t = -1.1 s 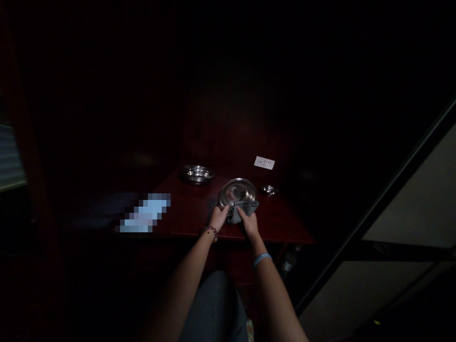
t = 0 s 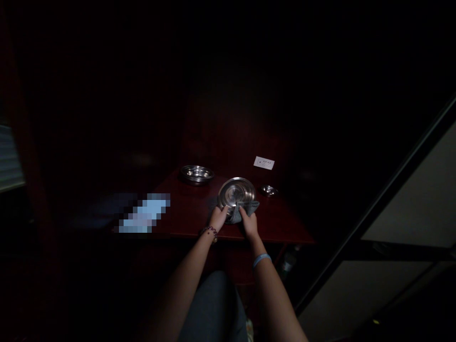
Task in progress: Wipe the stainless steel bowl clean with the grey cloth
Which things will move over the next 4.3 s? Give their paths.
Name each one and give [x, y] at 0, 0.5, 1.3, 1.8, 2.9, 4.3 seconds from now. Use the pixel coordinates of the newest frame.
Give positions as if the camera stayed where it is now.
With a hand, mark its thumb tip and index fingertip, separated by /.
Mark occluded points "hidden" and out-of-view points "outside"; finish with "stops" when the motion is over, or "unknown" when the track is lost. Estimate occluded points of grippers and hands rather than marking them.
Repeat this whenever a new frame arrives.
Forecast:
left hand: [229, 206]/[231, 206] [228, 206]/[231, 206] [230, 202]/[231, 202] [238, 210]/[237, 205] [232, 208]/[232, 204] [229, 208]/[229, 203]

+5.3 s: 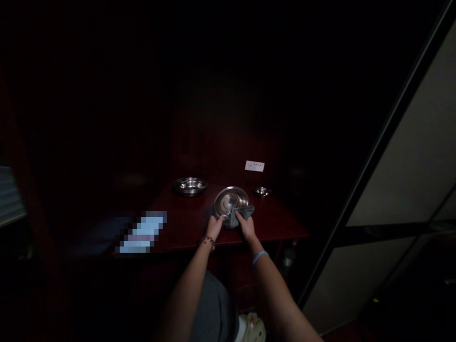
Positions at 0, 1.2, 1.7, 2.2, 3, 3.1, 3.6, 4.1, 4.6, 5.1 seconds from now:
wide stainless steel bowl: [231, 205] [230, 206] [230, 204] [226, 202] [214, 200] [216, 199] [229, 204] [228, 203] [235, 206] [233, 205]
right hand: [237, 214]/[236, 211] [236, 213]/[236, 213] [237, 212]/[235, 210] [239, 211]/[237, 208] [251, 208]/[243, 208] [249, 208]/[242, 208] [244, 209]/[239, 206] unknown

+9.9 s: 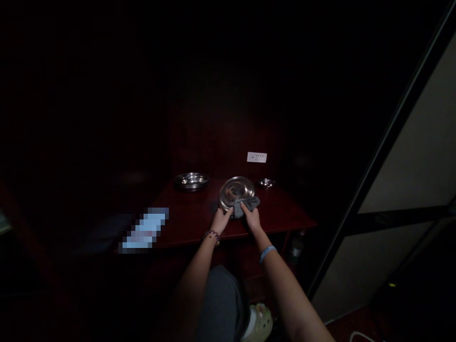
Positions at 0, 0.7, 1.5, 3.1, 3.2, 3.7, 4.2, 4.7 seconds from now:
left hand: [234, 208]/[231, 201] [234, 206]/[232, 200] [226, 203]/[226, 202] [226, 209]/[223, 204] [227, 210]/[223, 205] [232, 211]/[229, 207] stops

